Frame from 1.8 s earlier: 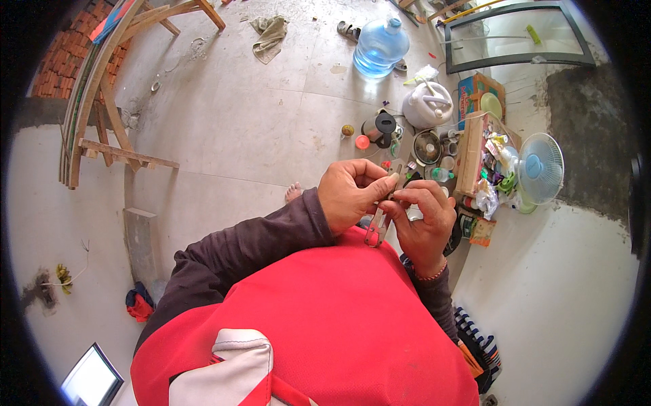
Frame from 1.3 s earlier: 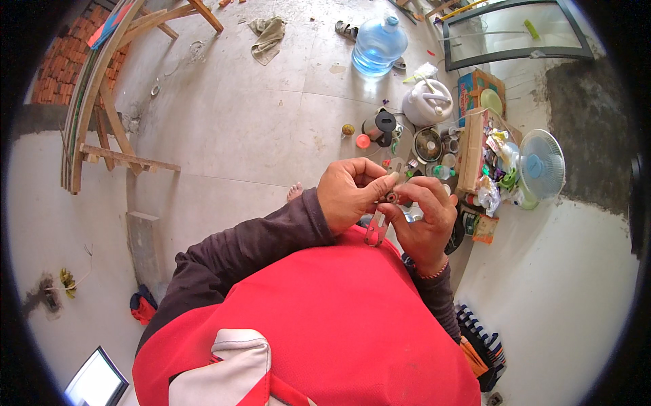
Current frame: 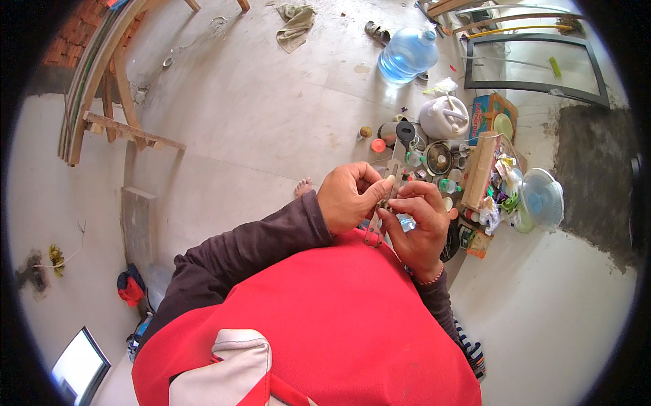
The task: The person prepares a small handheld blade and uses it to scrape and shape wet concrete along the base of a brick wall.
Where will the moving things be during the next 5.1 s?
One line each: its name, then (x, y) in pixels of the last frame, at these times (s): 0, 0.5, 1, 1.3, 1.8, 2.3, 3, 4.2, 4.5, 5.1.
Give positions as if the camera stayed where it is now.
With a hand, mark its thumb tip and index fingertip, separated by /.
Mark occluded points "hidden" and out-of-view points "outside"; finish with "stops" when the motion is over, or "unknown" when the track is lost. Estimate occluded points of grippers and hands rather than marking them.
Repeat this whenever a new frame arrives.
metal utility knife: (388, 196) (318, 172) (264, 99) (266, 30) outside outside outside hidden hidden outside
left hand: (391, 181)/(380, 190) (318, 163)/(314, 170) (261, 96)/(256, 111) (262, 30)/(252, 41) outside outside outside unknown
right hand: (383, 213)/(396, 204) (313, 194)/(320, 179) (268, 118)/(273, 107) (265, 41)/(272, 31) outside outside outside unknown

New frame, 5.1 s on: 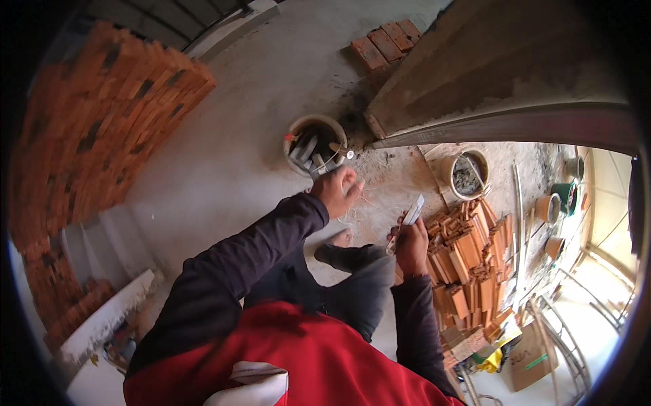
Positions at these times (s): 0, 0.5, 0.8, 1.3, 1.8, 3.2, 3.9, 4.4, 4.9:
metal utility knife: (407, 222) (389, 160) (390, 153) (385, 153) (383, 150) (386, 149) (386, 149) (386, 149) (387, 155)
left hand: (362, 187)/(351, 179) (386, 140)/(376, 129) (397, 145)/(387, 128) (397, 140)/(387, 124) (394, 135)/(384, 120) (395, 135)/(386, 122) (395, 135)/(386, 121) (400, 141)/(389, 125) (405, 145)/(401, 130)
right hand: (405, 222)/(406, 211) (389, 155)/(387, 155) (391, 150)/(387, 150) (387, 150)/(382, 150) (383, 148)/(379, 148) (381, 150)/(380, 150) (386, 148)/(382, 146) (386, 147)/(383, 150) (394, 153)/(385, 151)

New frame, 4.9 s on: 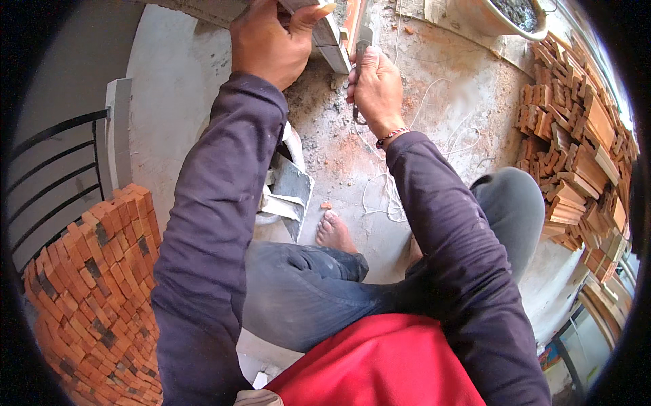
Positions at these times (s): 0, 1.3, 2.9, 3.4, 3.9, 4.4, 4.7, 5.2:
metal utility knife: (361, 66) (329, 60) (325, 53) (331, 51) stops
left hand: outside (299, 2)/(268, 3) outside (304, 1)/(268, 8) (312, 2)/(268, 14) (295, 3)/(254, 30) (307, 1)/(268, 22) (310, 1)/(269, 20)
right hand: (367, 50)/(351, 64) (335, 45)/(320, 65) (320, 48)/(321, 61) (325, 49)/(331, 63) (334, 55)/(328, 69) (331, 54)/(327, 69) (332, 53)/(327, 69) (332, 53)/(326, 62)

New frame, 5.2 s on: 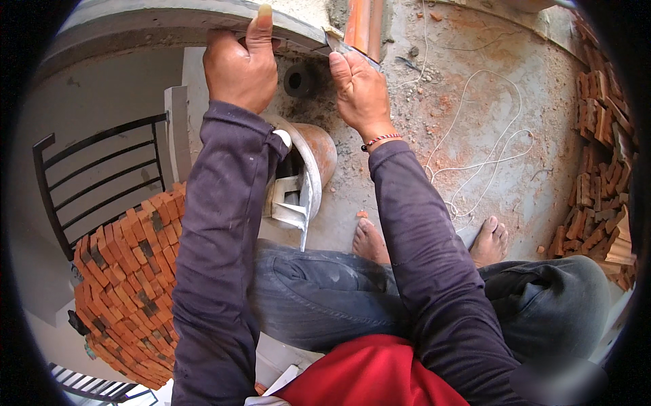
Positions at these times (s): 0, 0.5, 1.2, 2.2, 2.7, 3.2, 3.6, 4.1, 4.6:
metal utility knife: (338, 52) (352, 60) (337, 49) (342, 48) (372, 74) (346, 49) (341, 44) (361, 56) (347, 49)
left hand: (267, 13)/(257, 36) (265, 11)/(258, 29) (263, 13)/(260, 39) (266, 9)/(264, 23) (271, 4)/(254, 24) (274, 9)/(262, 32) (273, 10)/(261, 30) stops
right hand: (331, 56)/(337, 65) (350, 70)/(355, 86) (331, 55)/(333, 64) (334, 55)/(340, 59) (374, 77)/(373, 84) (337, 53)/(340, 63) (337, 50)/(340, 65) (354, 67)/(359, 70) (339, 56)/(343, 74)

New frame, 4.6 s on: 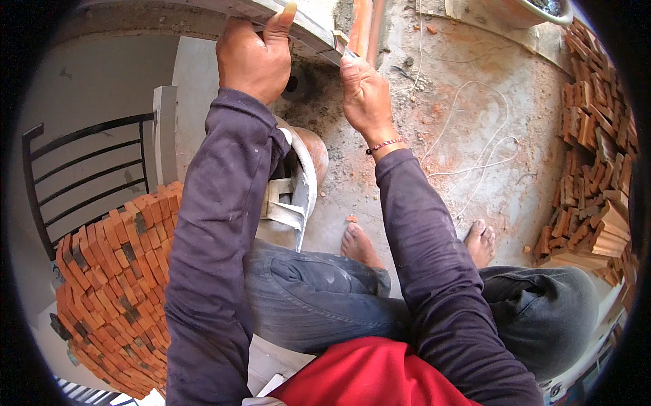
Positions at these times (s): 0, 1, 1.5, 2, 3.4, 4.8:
metal utility knife: (351, 55) (363, 67) (351, 57) (344, 50) stops
right hand: (344, 60)/(344, 79) (357, 73)/(362, 80) (347, 63)/(345, 74) (339, 56)/(339, 65) (342, 53)/(336, 66) (344, 55)/(339, 71)

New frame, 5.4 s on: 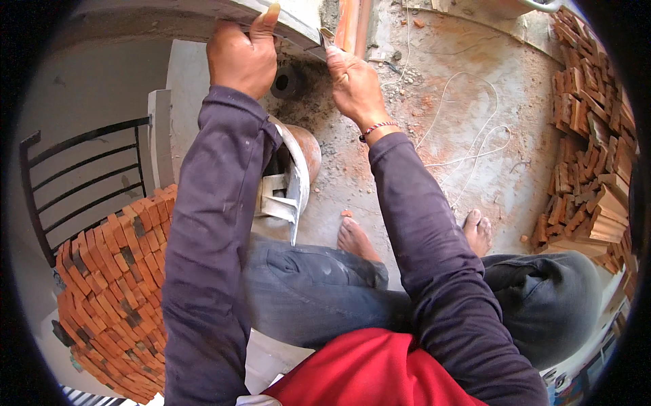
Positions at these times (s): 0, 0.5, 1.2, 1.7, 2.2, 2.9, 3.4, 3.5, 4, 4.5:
metal utility knife: (330, 44) (328, 46) (325, 43) (328, 39) (327, 46) (326, 41) (335, 53) (325, 46) (326, 43) (365, 92)
right hand: (335, 55)/(333, 64) (327, 53)/(328, 68) (325, 47)/(324, 62) (328, 50)/(331, 61) (329, 52)/(330, 70) (325, 45)/(327, 63) (337, 59)/(334, 74) (328, 51)/(327, 69) (325, 47)/(325, 65) (353, 83)/(349, 77)

